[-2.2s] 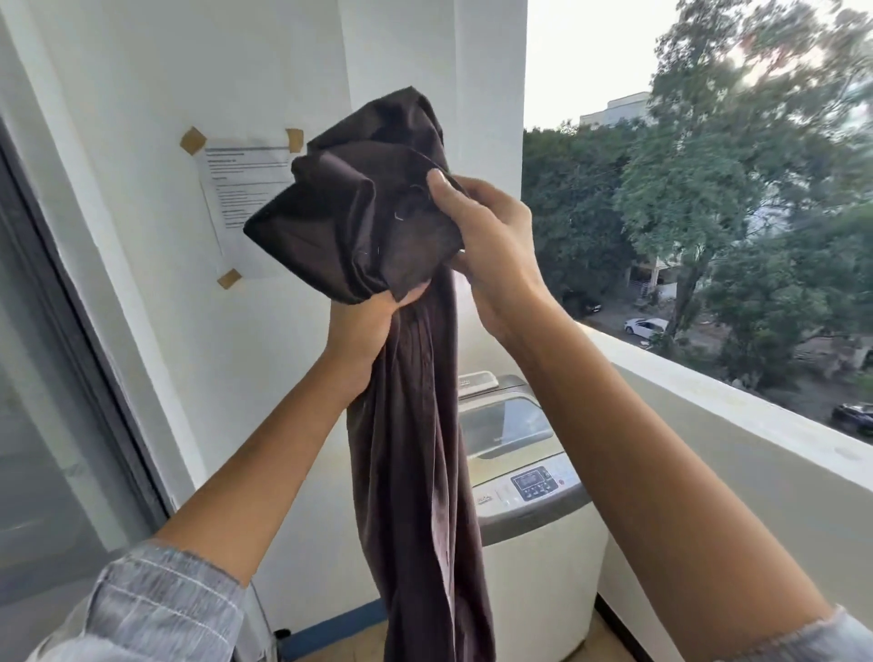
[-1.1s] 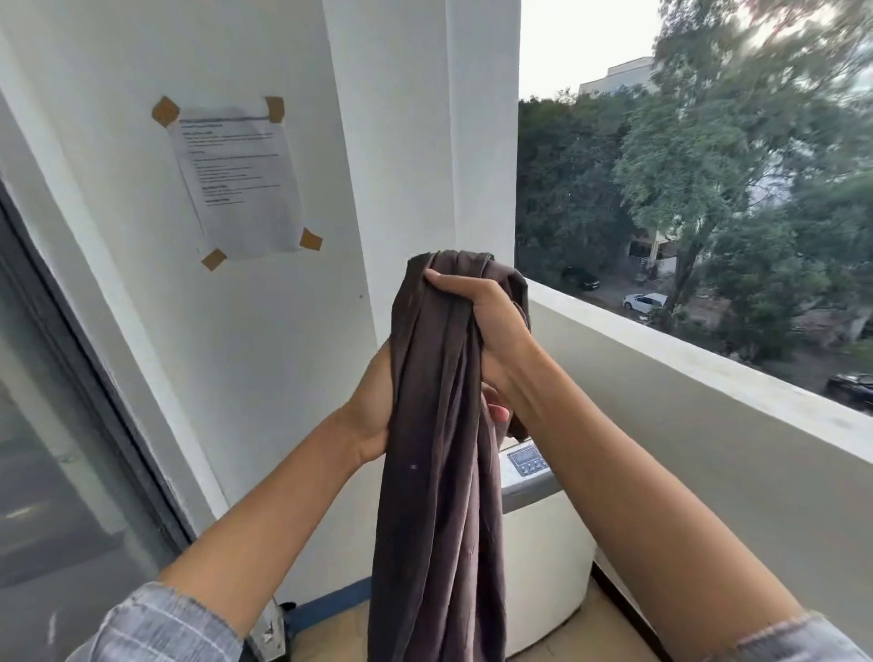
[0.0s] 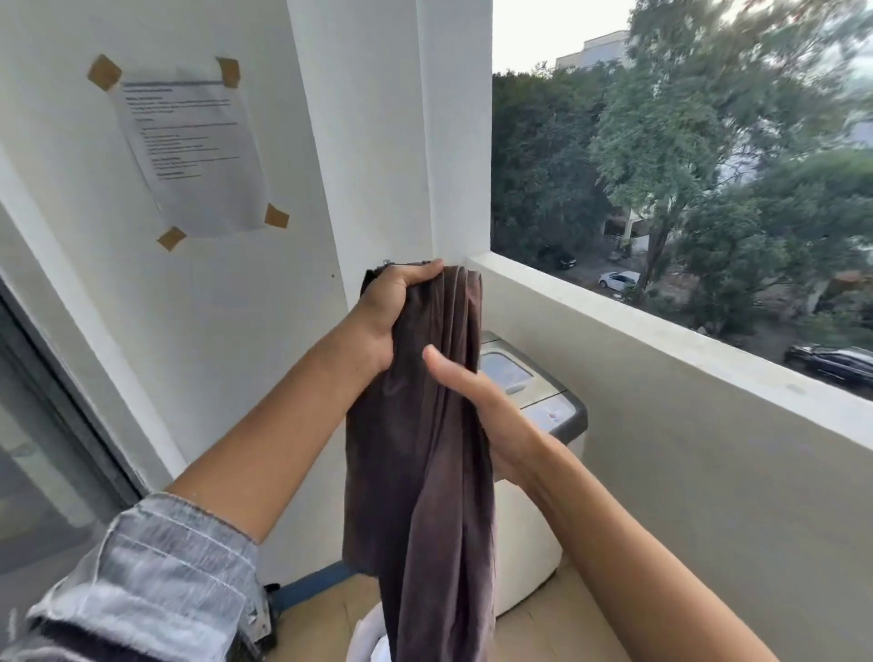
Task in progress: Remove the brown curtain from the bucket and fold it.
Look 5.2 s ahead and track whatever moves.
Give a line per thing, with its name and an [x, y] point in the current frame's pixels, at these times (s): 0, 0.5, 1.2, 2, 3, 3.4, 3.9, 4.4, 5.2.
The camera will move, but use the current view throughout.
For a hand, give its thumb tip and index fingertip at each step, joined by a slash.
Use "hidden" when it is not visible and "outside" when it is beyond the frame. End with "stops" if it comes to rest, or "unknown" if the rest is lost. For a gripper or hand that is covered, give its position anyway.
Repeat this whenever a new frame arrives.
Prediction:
brown curtain: [423, 444] [421, 441] [456, 443] [470, 452] [474, 439] [478, 477] [482, 486] [452, 481] [483, 409]
left hand: [451, 268]/[460, 291] [398, 295]/[438, 314] [472, 357]/[477, 331] [425, 220]/[474, 278] [451, 269]/[476, 292] [452, 294]/[473, 320] [469, 307]/[476, 308] [470, 223]/[474, 234] [518, 519]/[507, 440]
right hand: [419, 357]/[394, 368] [395, 293]/[397, 297] [474, 262]/[447, 293] [473, 306]/[450, 307] [448, 277]/[449, 268] [433, 347]/[427, 331] [527, 461]/[565, 423] [425, 445]/[439, 387] [463, 184]/[478, 182]

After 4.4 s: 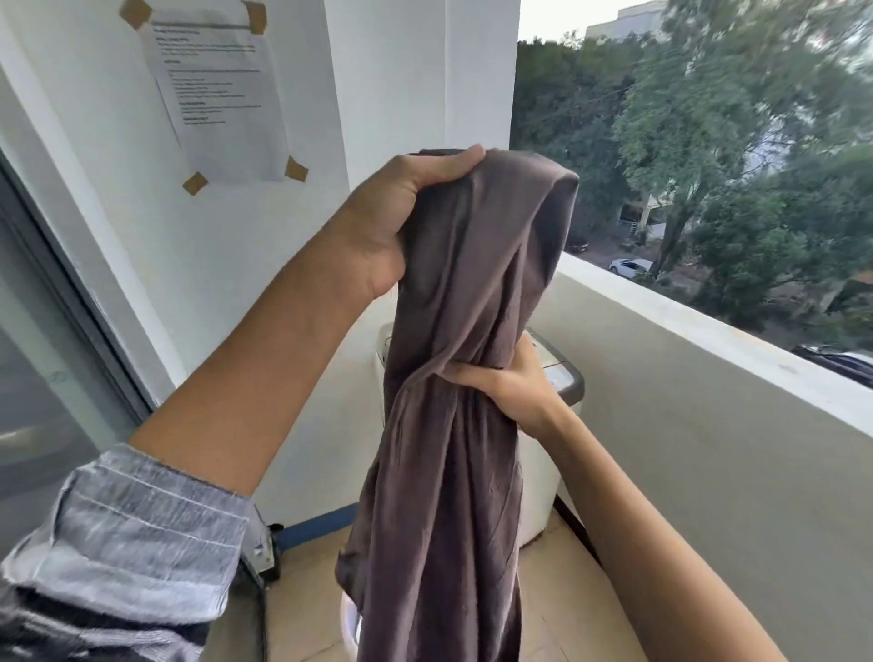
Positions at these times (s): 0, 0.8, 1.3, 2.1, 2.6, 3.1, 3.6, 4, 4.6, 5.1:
brown curtain: [457, 396] [488, 339] [461, 419] [432, 483] [456, 537] [461, 516] [440, 483] [459, 487] [442, 474] [437, 447]
left hand: [490, 162]/[492, 174] [512, 437]/[507, 375] [440, 377]/[453, 363] [475, 349]/[481, 376] [487, 440]/[487, 460] [473, 418]/[483, 420] [436, 409]/[465, 412] [451, 496]/[482, 471] [436, 359]/[464, 351] [448, 323]/[438, 323]
right hand: [435, 367]/[450, 319] [485, 129]/[499, 126] [545, 239]/[499, 268] [421, 405]/[426, 390] [460, 383]/[459, 397] [534, 434]/[547, 416] [496, 388]/[496, 377] [551, 331]/[544, 342] [496, 402]/[499, 414] [393, 472]/[421, 412]

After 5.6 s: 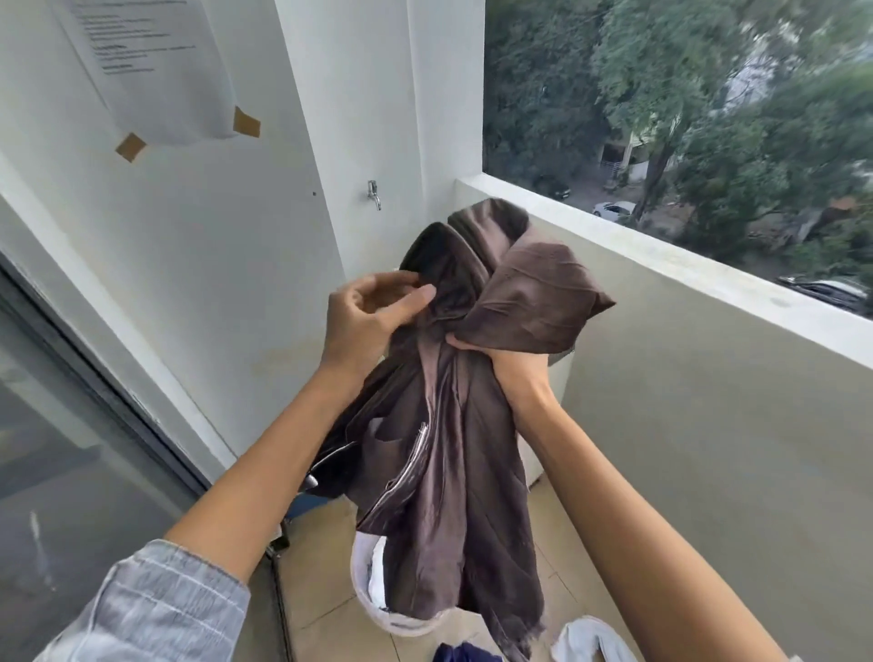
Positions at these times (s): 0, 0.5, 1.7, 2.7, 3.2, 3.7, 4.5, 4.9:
brown curtain: [457, 403] [478, 381] [530, 479] [522, 631] [470, 646] [453, 650] [457, 658] [446, 635]
left hand: [432, 295]/[416, 280] [487, 395]/[459, 320] [584, 461]/[523, 459] [545, 643]/[510, 625] [476, 657]/[464, 657] outside outside [411, 592]/[411, 597]
right hand: [441, 337]/[483, 315] [475, 298]/[474, 281] [528, 504]/[541, 480] outside/[534, 647] outside outside/[463, 649] outside [432, 584]/[432, 587]

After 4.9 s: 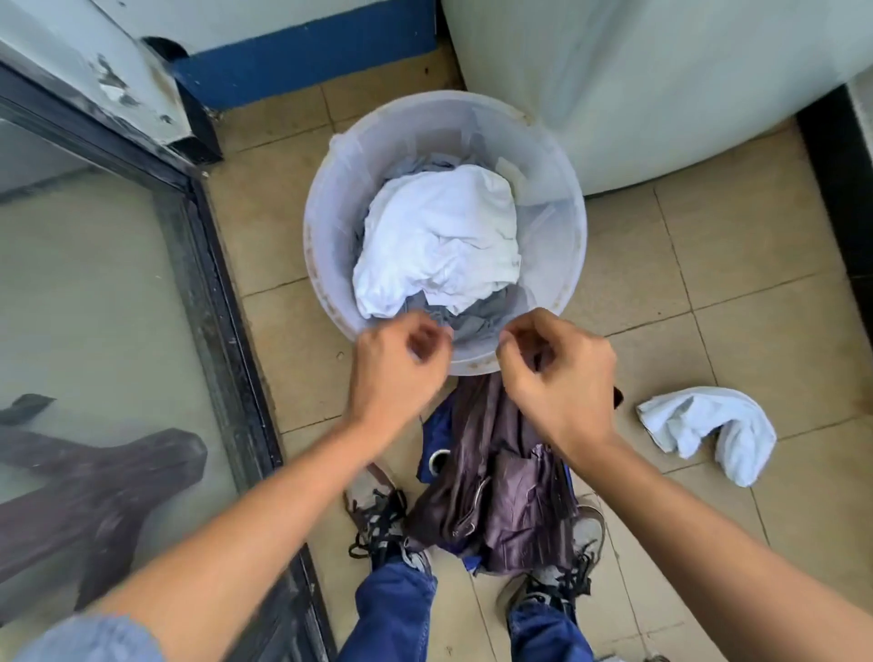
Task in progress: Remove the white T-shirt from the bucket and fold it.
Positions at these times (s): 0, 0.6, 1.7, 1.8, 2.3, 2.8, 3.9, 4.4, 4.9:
left hand: [448, 331]/[446, 340] [404, 284]/[400, 285] unknown
right hand: [511, 336]/[510, 342] [494, 373]/[494, 383] unknown

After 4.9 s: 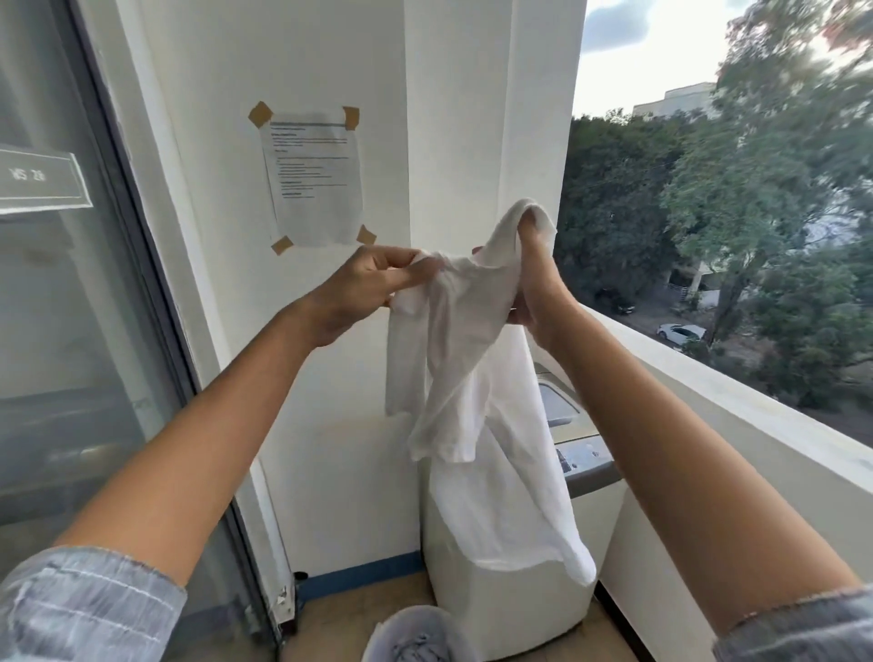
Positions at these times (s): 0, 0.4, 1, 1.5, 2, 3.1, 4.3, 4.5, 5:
white T-shirt: [480, 389] [472, 373] [444, 374] [489, 435] [447, 393] outside outside stops
left hand: [434, 262]/[434, 284] [492, 269]/[496, 268] [320, 182]/[381, 178] [348, 277]/[356, 311] [463, 334]/[475, 351] [580, 601]/[563, 635] outside outside outside
right hand: [527, 211]/[486, 256] [491, 208]/[486, 202] [422, 382]/[402, 393] [430, 339]/[453, 326] [462, 300]/[482, 255] outside outside outside outside

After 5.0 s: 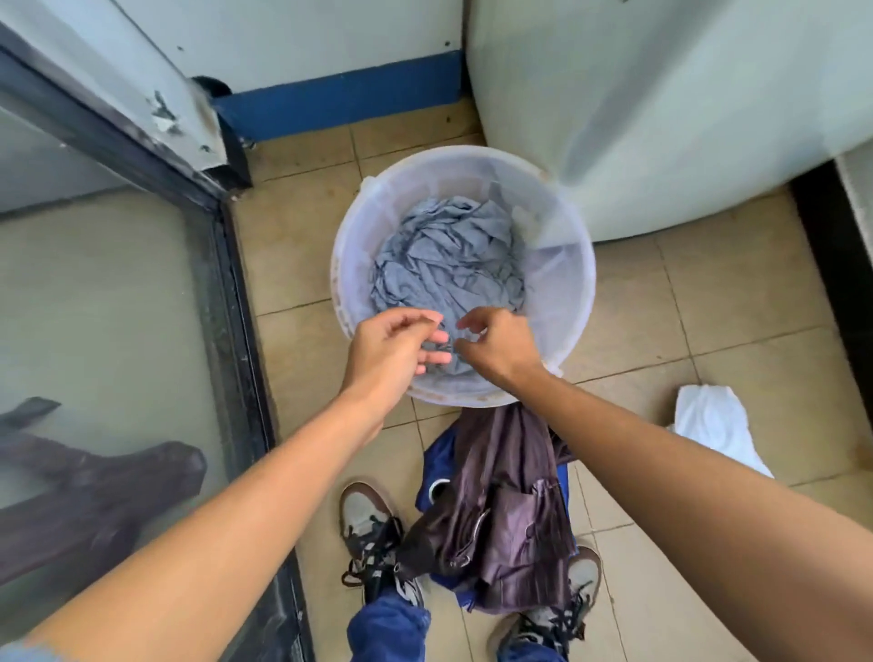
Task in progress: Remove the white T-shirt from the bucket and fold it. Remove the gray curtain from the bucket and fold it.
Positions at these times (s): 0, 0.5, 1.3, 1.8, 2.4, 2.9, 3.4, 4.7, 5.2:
left hand: [427, 325]/[441, 320] [374, 329]/[389, 320] unknown
right hand: [460, 342]/[457, 330] [418, 337]/[402, 341] unknown

